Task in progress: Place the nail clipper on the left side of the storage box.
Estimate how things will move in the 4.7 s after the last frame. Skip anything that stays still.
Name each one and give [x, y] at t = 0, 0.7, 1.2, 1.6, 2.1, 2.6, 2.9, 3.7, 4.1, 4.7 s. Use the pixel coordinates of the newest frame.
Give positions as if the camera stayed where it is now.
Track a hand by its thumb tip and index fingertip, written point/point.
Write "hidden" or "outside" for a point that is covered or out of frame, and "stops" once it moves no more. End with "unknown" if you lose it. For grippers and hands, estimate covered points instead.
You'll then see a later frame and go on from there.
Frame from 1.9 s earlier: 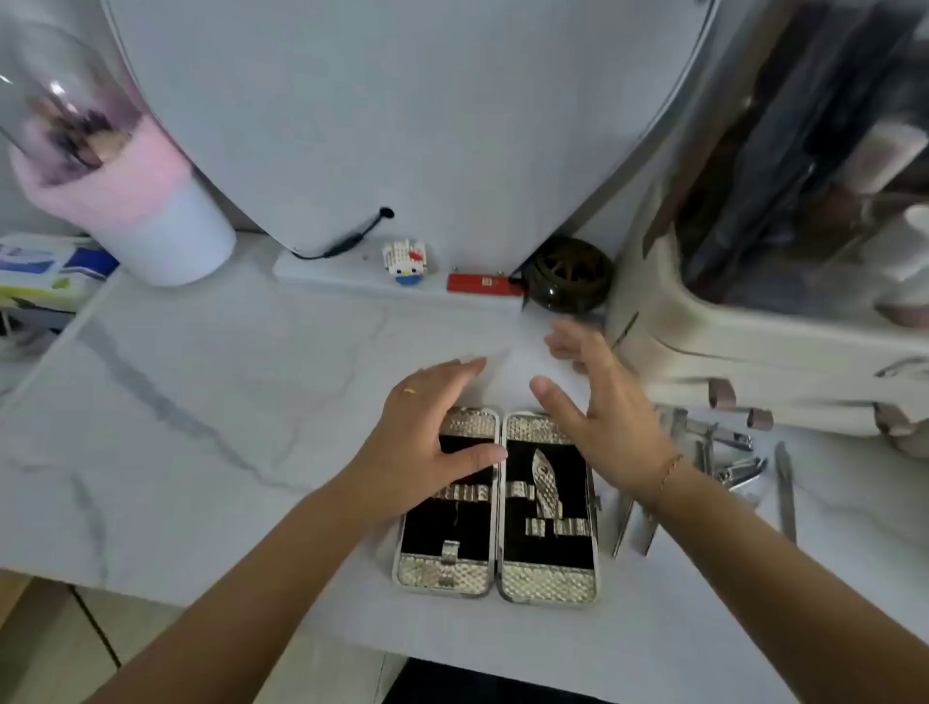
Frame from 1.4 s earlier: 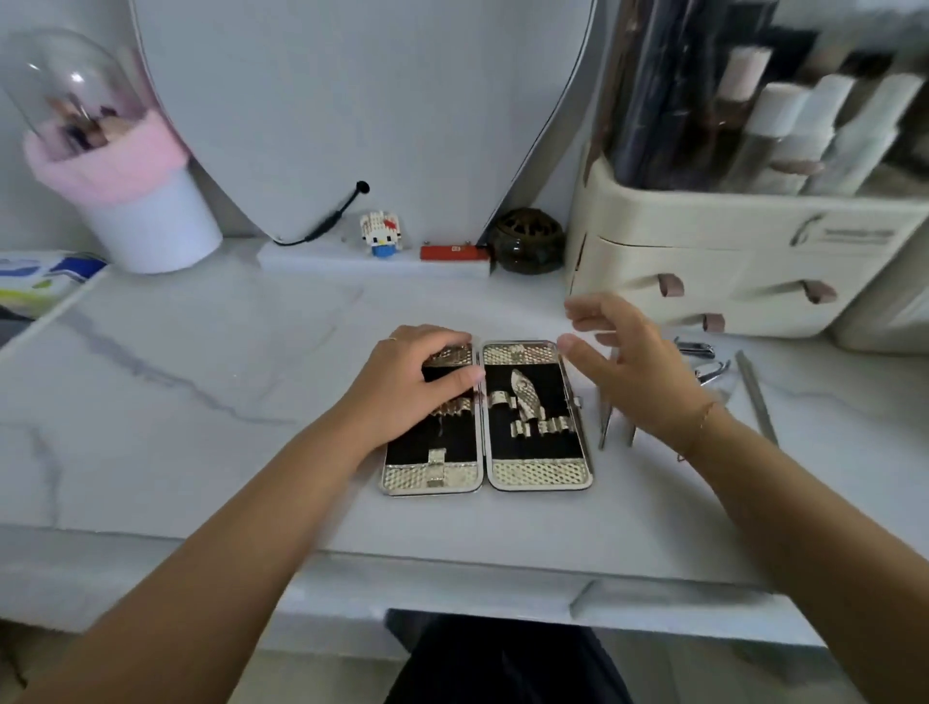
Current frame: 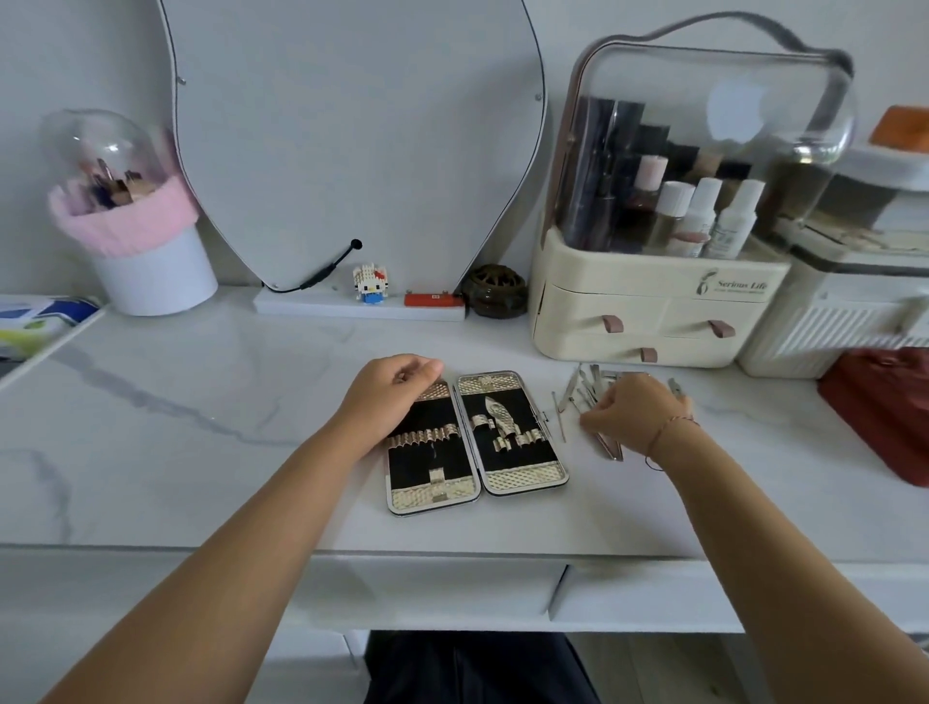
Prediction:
slender metal cuticle pusher: [599, 433] [513, 384] [497, 390] [497, 405] [500, 434] [503, 440] [506, 446] stops
large silver nail clipper: hidden hidden [671, 427] [671, 427] [671, 427] [671, 427] [671, 427] [671, 427] [664, 419] [579, 400]
left hand: [440, 359]/[446, 369] [454, 377]/[457, 369] [460, 371]/[459, 372] [458, 368]/[458, 369] [459, 367]/[456, 372] [459, 367]/[456, 372] [459, 367]/[455, 373] [458, 367]/[456, 373] [457, 378]/[463, 377] [531, 379]/[534, 367]
right hand: [597, 417]/[622, 429] [507, 365]/[501, 337] [489, 373]/[488, 356] [484, 384]/[479, 364] [488, 396]/[476, 391] [496, 389]/[478, 392] [491, 391]/[479, 398] [487, 397]/[488, 398] [657, 429]/[668, 419] [580, 406]/[584, 404]

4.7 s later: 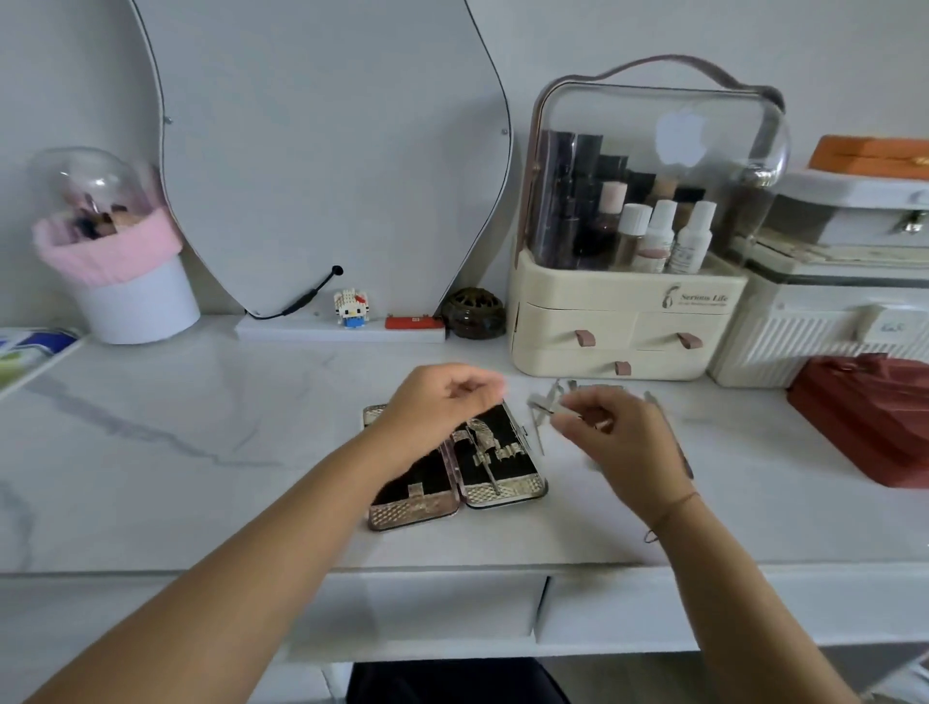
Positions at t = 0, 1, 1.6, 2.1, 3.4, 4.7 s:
open manicure case: [453, 463] [453, 463] [441, 455] [441, 457] [435, 459] [446, 457]
large silver nail clipper: [552, 408] [443, 425] [469, 482] [460, 484] [393, 513] [410, 507]
left hand: [505, 390]/[508, 379] [421, 432]/[426, 414] [419, 524]/[405, 429] [419, 524]/[410, 432] [389, 504]/[395, 479] [392, 509]/[398, 502]
right hand: [554, 416]/[558, 413] [456, 414]/[452, 411] [497, 439]/[485, 463] [495, 441]/[478, 467] [410, 505]/[408, 494] [616, 404]/[611, 398]

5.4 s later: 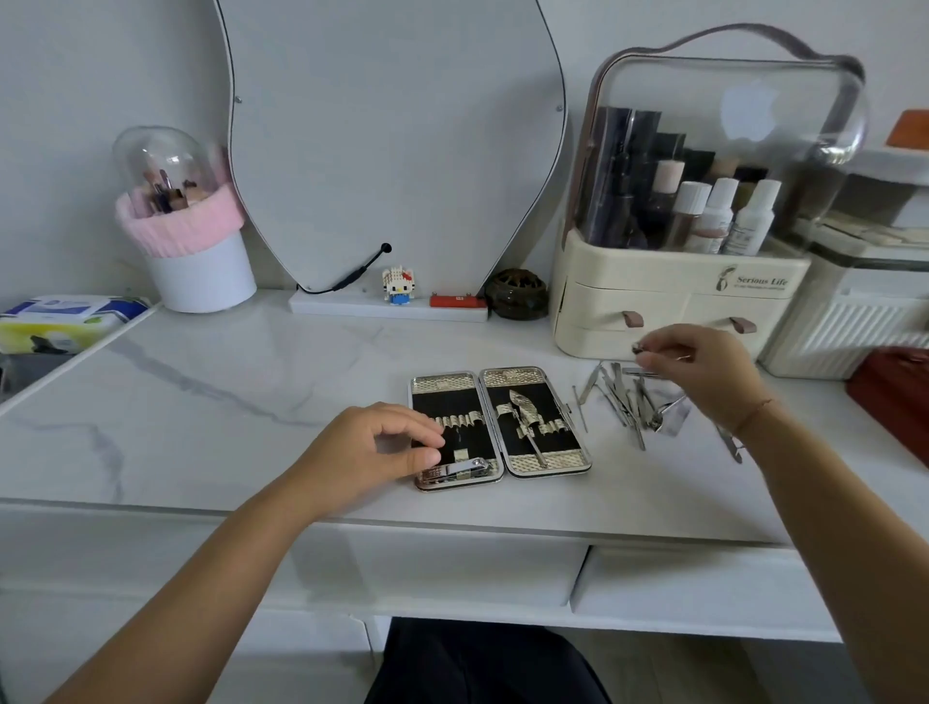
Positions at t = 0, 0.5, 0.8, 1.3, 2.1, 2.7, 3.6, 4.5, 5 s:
small silver nail clipper: [649, 350] [445, 406] [448, 420] [452, 425] [456, 422] [429, 418] [433, 455] [446, 453] [450, 452]
left hand: [440, 455]/[447, 443] [455, 415]/[460, 387] [452, 419]/[453, 398] [454, 424]/[461, 411] [447, 422]/[455, 413] [431, 397]/[436, 396] [439, 448]/[432, 438] [458, 440]/[436, 439] [470, 452]/[445, 444]
right hand: [639, 359]/[638, 349] [459, 408]/[452, 401] [454, 411]/[457, 416] [455, 405]/[466, 415] [472, 414]/[468, 423] [458, 415]/[449, 419] [540, 424]/[546, 388] [427, 435]/[443, 438] [440, 420]/[449, 432]

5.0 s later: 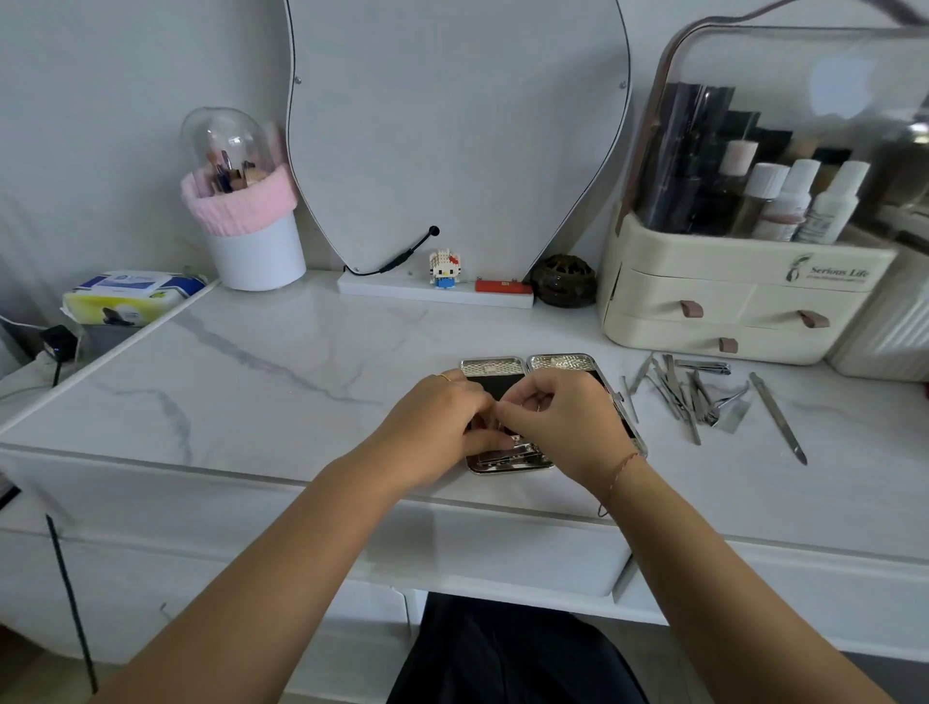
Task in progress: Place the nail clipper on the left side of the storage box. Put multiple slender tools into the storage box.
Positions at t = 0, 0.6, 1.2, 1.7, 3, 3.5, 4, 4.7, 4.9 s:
open manicure case: [539, 411] [539, 411] [541, 412] [541, 414] [535, 415] [526, 409] [522, 409] [516, 405] [509, 403]
thin metal pick: [629, 398] [629, 398] [629, 398] [637, 388] [610, 375] [608, 394] [612, 410] stops
left hand: [519, 436]/[493, 427] [503, 438]/[507, 428] [477, 371]/[467, 346] [463, 365]/[464, 355] [452, 363]/[467, 356] [458, 351]/[471, 348] [455, 349]/[470, 348] [448, 349]/[461, 347] [438, 346]/[452, 344]
right hand: [492, 403]/[501, 415] [533, 428]/[531, 439] [667, 377]/[661, 376] [630, 394]/[644, 406] [597, 368]/[590, 341] [592, 375]/[586, 367] [590, 380]/[578, 379] [671, 338]/[660, 337] [664, 355]/[654, 358]

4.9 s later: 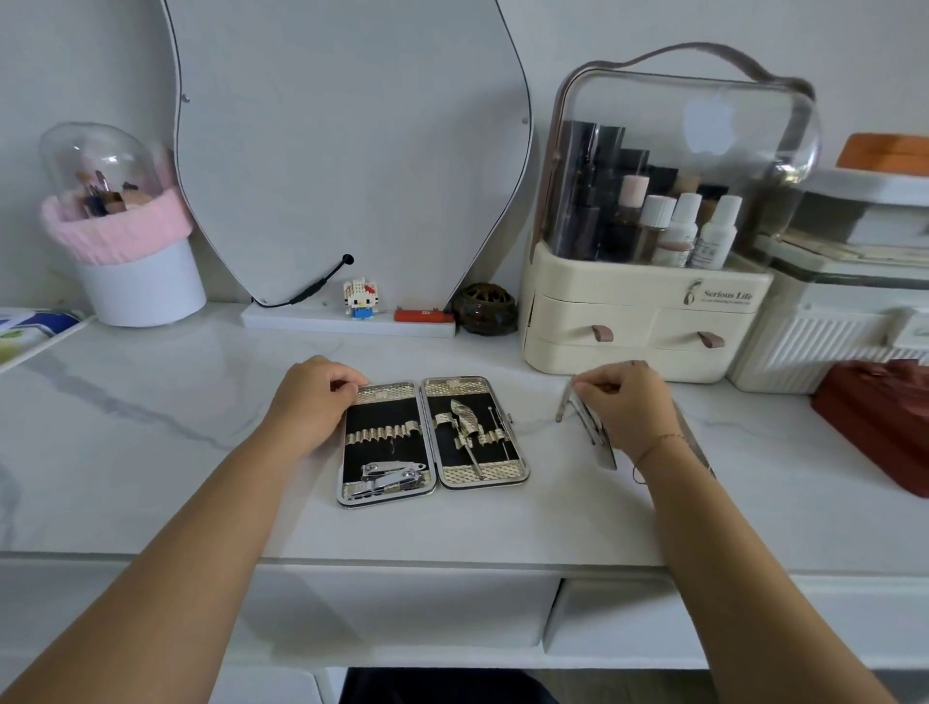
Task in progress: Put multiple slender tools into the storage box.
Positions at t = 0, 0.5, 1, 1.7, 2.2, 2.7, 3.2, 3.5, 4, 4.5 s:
open manicure case: [430, 438] [442, 450] stops
thin metal needle tool: hidden [577, 412] [561, 379] [519, 405] [513, 421] [519, 440] [523, 450] stops
thin metal loop tool: hidden hidden hidden hidden hidden hidden hidden hidden [575, 419] [556, 404]
left hand: [351, 381]/[367, 378] [368, 393]/[383, 388] stops
right hand: [580, 380]/[571, 384] [580, 409]/[596, 430] [561, 366]/[555, 386] [515, 390]/[509, 379] [512, 391]/[508, 383] [503, 403]/[498, 400] [546, 376]/[541, 377] [590, 403]/[589, 412] [598, 423]/[609, 432] [557, 392]/[553, 409]

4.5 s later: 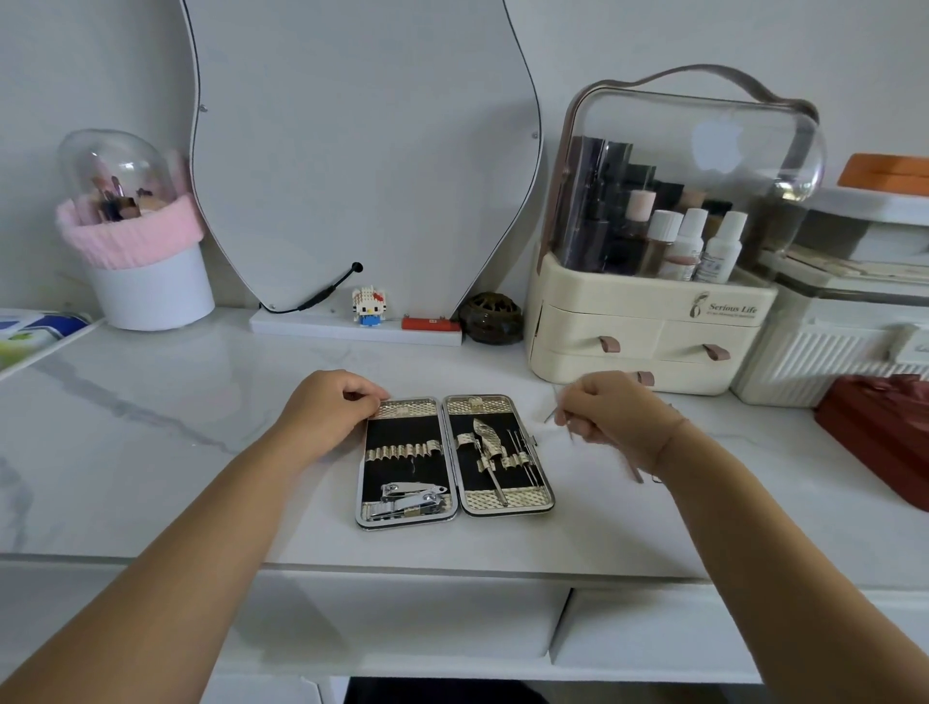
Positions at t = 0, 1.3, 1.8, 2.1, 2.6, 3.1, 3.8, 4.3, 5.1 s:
thin metal loop tool: [563, 414] [513, 445] [515, 456] [516, 458] [518, 460] [518, 460] hidden hidden hidden
flat slender metal tool: [552, 414] [552, 414] [552, 414] [552, 414] [552, 414] [560, 409] [471, 392] [409, 411] [407, 429]
right hand: [565, 402]/[561, 418] [501, 407]/[495, 413] [513, 416]/[495, 414] [517, 418]/[498, 414] [602, 380]/[594, 385] [553, 398]/[583, 409] [476, 395]/[469, 354] [417, 394]/[417, 379] [407, 406]/[408, 394]

